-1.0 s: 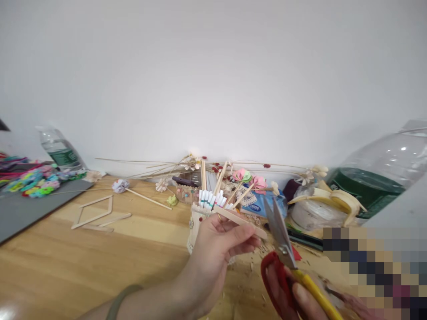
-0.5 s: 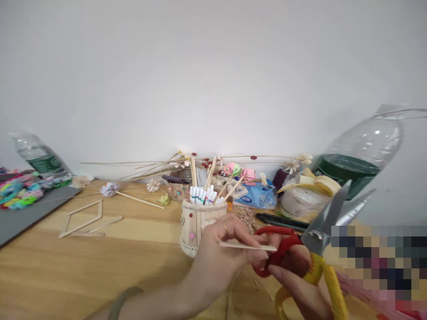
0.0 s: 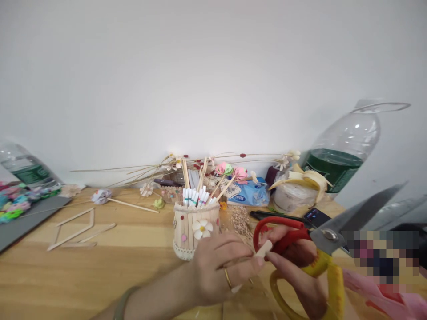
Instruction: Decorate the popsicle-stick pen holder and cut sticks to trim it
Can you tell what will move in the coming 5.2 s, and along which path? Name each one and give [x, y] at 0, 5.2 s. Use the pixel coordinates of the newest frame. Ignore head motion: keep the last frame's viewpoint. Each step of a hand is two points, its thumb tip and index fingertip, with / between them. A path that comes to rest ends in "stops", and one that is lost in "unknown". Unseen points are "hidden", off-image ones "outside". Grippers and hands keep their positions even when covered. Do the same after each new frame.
wooden popsicle stick: [252, 265] [218, 222]
left hand: [249, 263]/[272, 271] [232, 229]/[230, 226]

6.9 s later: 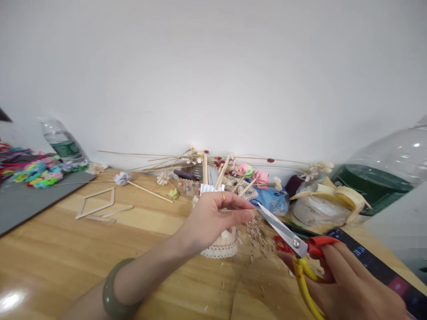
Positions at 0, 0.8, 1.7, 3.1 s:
scissors with red and yellow handles: [300, 247] [303, 256] [295, 260] [293, 257]
wooden popsicle stick: [238, 210] [240, 214] [245, 214] [245, 216]
right hand: [290, 255]/[315, 259] [291, 260]/[313, 265] [318, 282]/[306, 314] [279, 282]/[305, 298]

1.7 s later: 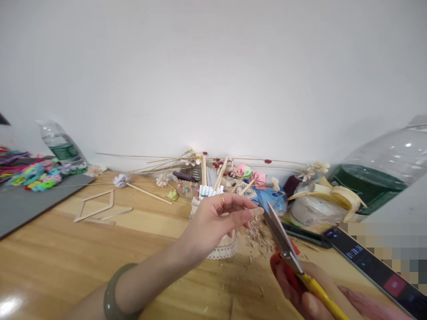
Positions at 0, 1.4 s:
right hand: [313, 278]/[302, 311] [277, 280]/[303, 296]

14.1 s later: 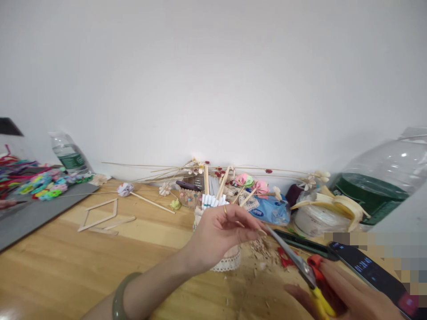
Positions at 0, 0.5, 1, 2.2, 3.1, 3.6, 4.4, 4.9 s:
scissors with red and yellow handles: hidden hidden [338, 260] [350, 265] [338, 291] [332, 264] [341, 253] [339, 252]
wooden popsicle stick: [250, 225] [257, 247] [274, 256] [281, 246] [277, 262] [263, 247] [279, 272] [276, 274]
left hand: [264, 238]/[260, 232] [274, 250]/[268, 233] [255, 230]/[255, 234] [255, 245]/[262, 221] [289, 269]/[281, 266] [265, 245]/[270, 261] [266, 262]/[263, 273] [211, 233]/[212, 228]

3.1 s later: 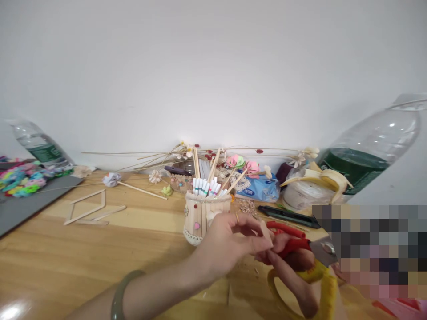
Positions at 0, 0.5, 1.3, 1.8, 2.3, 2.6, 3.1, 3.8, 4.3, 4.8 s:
scissors with red and yellow handles: [322, 254] [318, 232] [327, 221] [325, 220] [316, 218] stops
wooden popsicle stick: [266, 235] [253, 222] [268, 243] [265, 245] [262, 247] stops
left hand: [278, 240]/[269, 238] [255, 220]/[260, 235] [256, 235]/[253, 246] [202, 214]/[203, 209] [204, 205]/[201, 211] [198, 189]/[197, 194] [198, 172]/[201, 152] [199, 198]/[200, 196] [193, 187]/[191, 192] [117, 138]/[124, 168]
right hand: [262, 247]/[273, 253] [276, 239]/[278, 248] [278, 228]/[285, 223] [278, 227]/[283, 224] [272, 229]/[278, 227] stops

